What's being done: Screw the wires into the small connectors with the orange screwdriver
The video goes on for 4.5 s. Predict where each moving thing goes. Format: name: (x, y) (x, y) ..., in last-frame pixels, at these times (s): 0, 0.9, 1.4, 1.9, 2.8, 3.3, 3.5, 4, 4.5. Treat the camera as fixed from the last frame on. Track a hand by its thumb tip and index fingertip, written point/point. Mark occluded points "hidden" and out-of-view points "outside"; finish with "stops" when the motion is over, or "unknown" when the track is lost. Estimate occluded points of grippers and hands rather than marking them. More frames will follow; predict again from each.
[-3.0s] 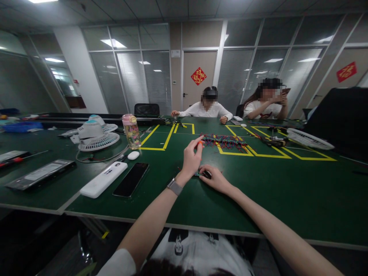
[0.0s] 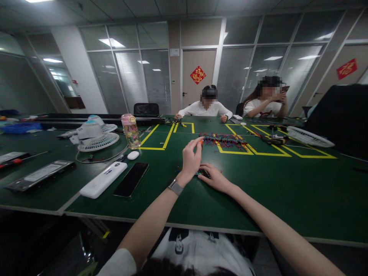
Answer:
orange screwdriver: (199, 147) (199, 148) (200, 149) (201, 151) stops
left hand: (200, 142)/(206, 138) (203, 144)/(208, 139) (205, 145)/(207, 140) (205, 146)/(209, 138) (207, 150)/(213, 141) (207, 147)/(214, 141) (208, 145)/(206, 140) (206, 146)/(204, 144) (209, 151)/(209, 142)

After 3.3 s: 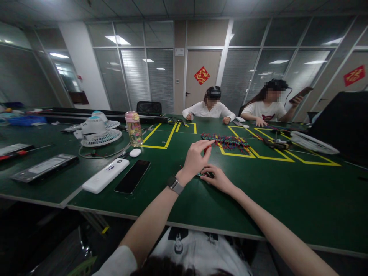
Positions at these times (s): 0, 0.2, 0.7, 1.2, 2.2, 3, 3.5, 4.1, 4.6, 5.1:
left hand: (210, 148)/(217, 142) (211, 146)/(209, 141) (209, 147)/(207, 145) (212, 152)/(212, 143) (210, 148)/(215, 142) (208, 145)/(212, 139) (208, 145)/(211, 140) (205, 143)/(211, 138) (207, 145)/(210, 140) (206, 144)/(207, 140)

